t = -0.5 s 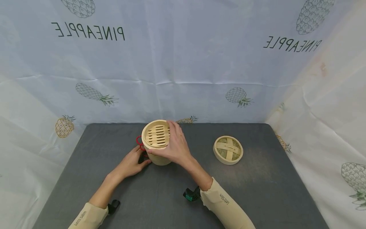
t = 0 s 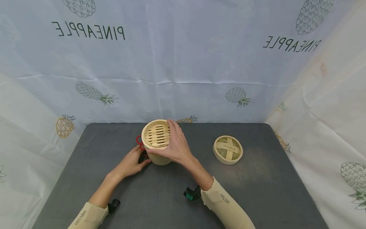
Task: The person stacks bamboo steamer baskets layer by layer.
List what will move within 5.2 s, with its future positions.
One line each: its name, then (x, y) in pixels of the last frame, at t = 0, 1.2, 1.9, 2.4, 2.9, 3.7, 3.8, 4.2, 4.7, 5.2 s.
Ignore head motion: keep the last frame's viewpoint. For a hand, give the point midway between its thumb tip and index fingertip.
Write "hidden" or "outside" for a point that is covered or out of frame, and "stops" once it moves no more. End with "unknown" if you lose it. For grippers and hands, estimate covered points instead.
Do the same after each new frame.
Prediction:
right hand: (157, 135) (168, 136) (183, 137) (197, 135) (206, 136) (220, 143) (221, 144) (227, 146) (230, 147) (230, 148)

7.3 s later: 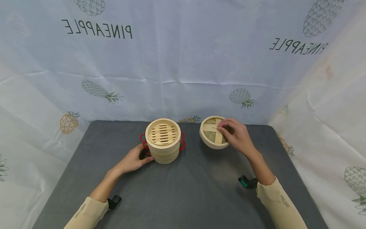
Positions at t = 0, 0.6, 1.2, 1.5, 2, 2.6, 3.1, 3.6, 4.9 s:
round woven bamboo steamer lid: (216, 131) (207, 126) (196, 124) (191, 123) (182, 123) (171, 125) (165, 127) (162, 128) (161, 130)
right hand: (219, 129) (210, 124) (199, 122) (194, 121) (183, 120) (172, 122) (166, 124) (162, 125) (160, 127)

